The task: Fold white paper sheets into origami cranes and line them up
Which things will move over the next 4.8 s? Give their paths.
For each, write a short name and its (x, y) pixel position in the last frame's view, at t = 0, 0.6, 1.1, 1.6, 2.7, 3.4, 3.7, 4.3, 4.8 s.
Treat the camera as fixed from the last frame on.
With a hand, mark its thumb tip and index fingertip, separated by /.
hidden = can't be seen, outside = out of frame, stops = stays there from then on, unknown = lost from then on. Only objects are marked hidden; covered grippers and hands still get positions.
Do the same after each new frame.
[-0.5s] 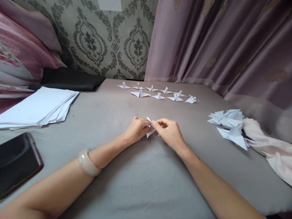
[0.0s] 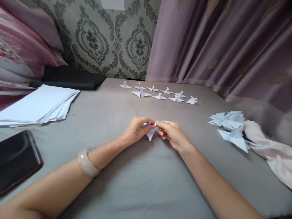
white origami paper crane: (151, 131) (151, 130) (150, 131) (148, 124) (148, 121) (150, 128) (150, 129) stops
left hand: (155, 126)/(155, 126) (156, 125)/(156, 127) (155, 124)/(156, 126) (149, 126)/(148, 118) (146, 122)/(143, 114) (151, 125)/(151, 124) (152, 125)/(151, 127) (153, 127)/(153, 127) (154, 127)/(155, 127)
right hand: (156, 121)/(157, 127) (156, 123)/(157, 127) (159, 122)/(162, 126) (160, 121)/(162, 124) (157, 125)/(158, 121) (155, 127)/(155, 127) (153, 123)/(152, 127) (154, 122)/(157, 128) (155, 125)/(157, 129)

